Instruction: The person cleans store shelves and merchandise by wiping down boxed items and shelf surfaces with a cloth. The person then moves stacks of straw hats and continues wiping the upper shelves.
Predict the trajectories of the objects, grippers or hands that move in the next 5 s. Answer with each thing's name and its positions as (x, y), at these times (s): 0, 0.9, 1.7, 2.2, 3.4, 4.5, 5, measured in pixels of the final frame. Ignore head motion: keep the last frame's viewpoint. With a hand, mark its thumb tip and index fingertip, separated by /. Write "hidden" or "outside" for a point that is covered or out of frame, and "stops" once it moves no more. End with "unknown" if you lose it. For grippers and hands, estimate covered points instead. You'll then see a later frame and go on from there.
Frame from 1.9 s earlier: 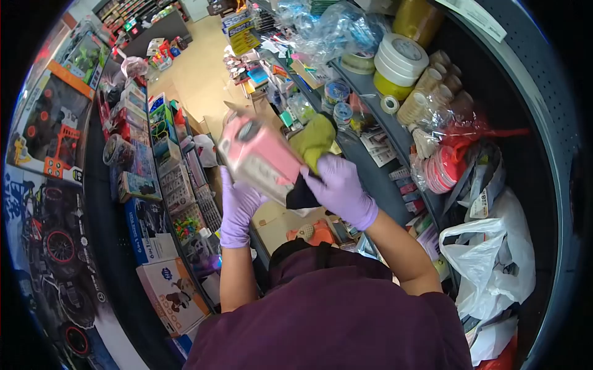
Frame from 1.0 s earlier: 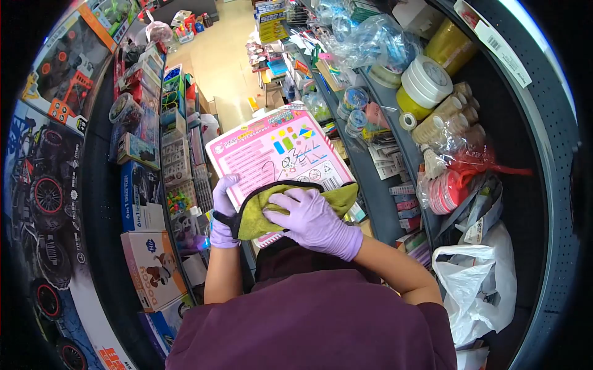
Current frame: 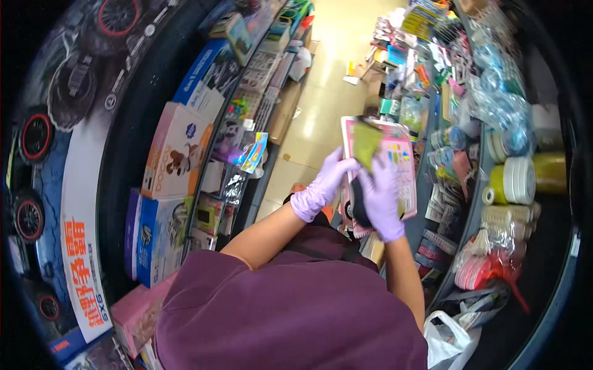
pink boxed toy set: (382, 174) (338, 171) (262, 121) (240, 119) hidden hidden (277, 114)
green and black cleaning cloth: (365, 162) (362, 216) (349, 164) (361, 209) (428, 194) (428, 251) (446, 209)
left hand: (355, 166)/(357, 150) (305, 169)/(298, 167) (249, 121)/(253, 121) (223, 122)/(229, 126) (428, 188)/(423, 186) unknown
right hand: (363, 172)/(374, 155) (382, 190)/(374, 189) (345, 172)/(349, 168) (361, 209)/(363, 210) (423, 212)/(422, 212) (431, 257)/(432, 248) (455, 201)/(456, 193)

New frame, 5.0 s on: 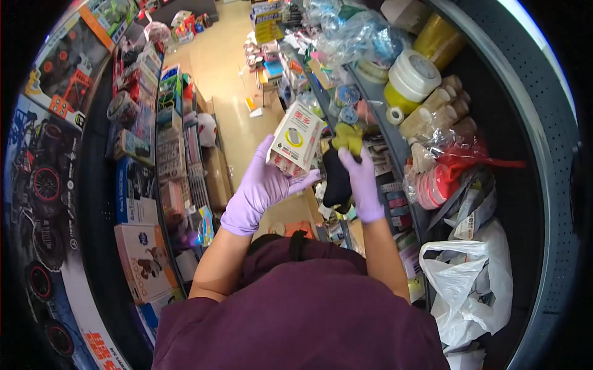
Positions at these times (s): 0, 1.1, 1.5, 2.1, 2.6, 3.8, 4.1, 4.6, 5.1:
green and black cleaning cloth: (341, 162) (308, 198) (298, 202) (302, 192) (314, 175) (326, 164) (318, 167) (326, 133) (337, 151)
white pen box with red lettering: (296, 139) (290, 167) (286, 164) (273, 154) (277, 155) (268, 151) (277, 158) (279, 162) (285, 171)
left hand: (270, 138)/(299, 142) (298, 187)/(277, 138) (284, 175)/(276, 141) (255, 153)/(233, 119) (231, 140)/(236, 123) (234, 147)/(227, 132) (209, 138)/(248, 129) (244, 148)/(276, 146) (265, 175)/(283, 154)
right hand: (340, 150)/(341, 142) (318, 161)/(301, 160) (309, 165)/(290, 165) (307, 164)/(303, 159) (310, 162)/(314, 152) (338, 139)/(328, 139) (312, 148)/(314, 135) (309, 149)/(312, 137) (341, 134)/(339, 136)

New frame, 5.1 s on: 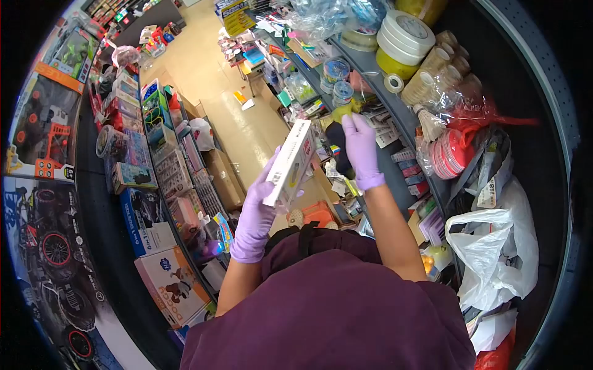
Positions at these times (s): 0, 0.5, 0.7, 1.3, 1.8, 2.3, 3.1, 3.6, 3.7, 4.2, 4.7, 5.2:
green and black cleaning cloth: (341, 137) (315, 118) (325, 180) (327, 154) (277, 153) (314, 189) (294, 153) (320, 152) (294, 149) (320, 189) (283, 186) (327, 190)
white pen box with red lettering: (290, 164) (303, 178) (300, 174) (289, 170) (284, 188) (302, 180) (292, 190) (282, 172) (278, 173) (270, 168) (291, 221) (293, 171)
left hand: (269, 185)/(284, 154) (292, 206)/(295, 168) (296, 207)/(301, 165) (263, 174)/(292, 164) (263, 175)/(283, 169) (291, 181)/(294, 170) (285, 187)/(292, 179) (270, 168)/(280, 168) (272, 168)/(283, 161) (261, 174)/(273, 172) (279, 216)/(289, 202) (291, 185)/(295, 171)
right hand: (341, 117)/(339, 120) (320, 122)/(320, 128) (320, 133)/(310, 141) (326, 142)/(326, 137) (289, 164)/(284, 149) (311, 150)/(301, 154) (304, 164)/(303, 154) (328, 146)/(328, 136) (296, 179)/(293, 166) (337, 166)/(327, 161) (294, 173)/(289, 174) (325, 187)/(314, 192)

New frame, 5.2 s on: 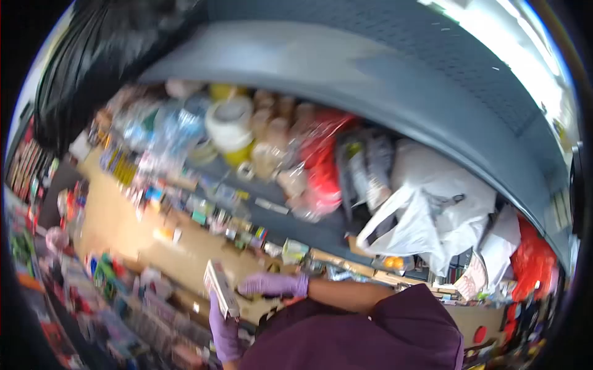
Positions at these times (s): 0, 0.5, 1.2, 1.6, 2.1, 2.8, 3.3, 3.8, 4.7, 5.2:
green and black cleaning cloth: (246, 292) (315, 282) (520, 338) (519, 305) (473, 299) (497, 296) hidden (515, 89) outside (393, 28)
white pen box with red lettering: (221, 290) (280, 239) hidden (551, 267) (498, 262) (484, 239) stops
left hand: (225, 301)/(222, 289) (276, 258)/(264, 239) (240, 145)/(245, 108) (213, 163)/(221, 127) (232, 177)/(237, 157) (225, 194)/(230, 177) (205, 41)/(216, 23) (210, 32)/(210, 25) (207, 41)/(202, 32) (209, 39)/(206, 27)
right hand: (240, 293)/(241, 297) (308, 261)/(302, 262) unknown

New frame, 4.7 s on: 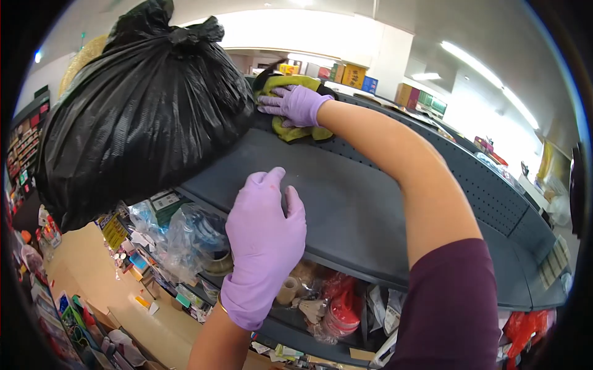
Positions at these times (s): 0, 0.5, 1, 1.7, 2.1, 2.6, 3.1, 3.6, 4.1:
green and black cleaning cloth: (295, 107) (423, 171) (450, 201) (279, 140) (425, 205) (376, 193) (337, 205) (479, 289) (228, 203)
left hand: (284, 192)/(278, 175) (290, 192)/(286, 173) (294, 192)/(291, 174) (285, 192)/(285, 176) (284, 191)/(285, 175) (275, 189)/(276, 158) (274, 179)/(262, 152) (258, 191)/(254, 158) (149, 336)/(139, 305)
right hand: (286, 124)/(263, 107) (441, 191)/(423, 185) (461, 207)/(450, 192) (274, 145)/(259, 133) (434, 220)/(416, 203) (385, 204)/(366, 180) (345, 221)/(316, 204) (481, 320)/(474, 293) (235, 235)/(206, 196)

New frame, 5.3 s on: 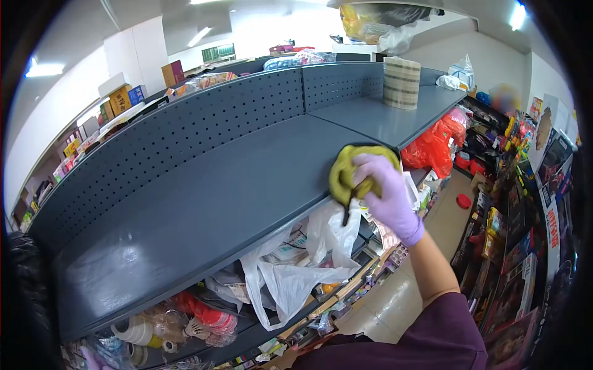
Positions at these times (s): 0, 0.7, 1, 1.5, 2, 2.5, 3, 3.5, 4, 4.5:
green and black cleaning cloth: (357, 173) (201, 173) (308, 132) (321, 122) (135, 208) (64, 297) (286, 191) (305, 198) (90, 322) (95, 332)
left hand: (99, 365)/(85, 349) (74, 279)/(69, 270) (76, 279)/(70, 269) (77, 279)/(70, 267) (64, 291)/(50, 275) (61, 293)/(47, 283) (57, 291)/(46, 278) unknown
right hand: (366, 193)/(358, 181) (196, 129)/(177, 132) (323, 106)/(322, 95) (312, 126)/(302, 123) (117, 228)/(120, 203) (76, 306)/(66, 296) (297, 207)/(269, 188) (301, 223)/(291, 188) (77, 342)/(78, 319) unknown

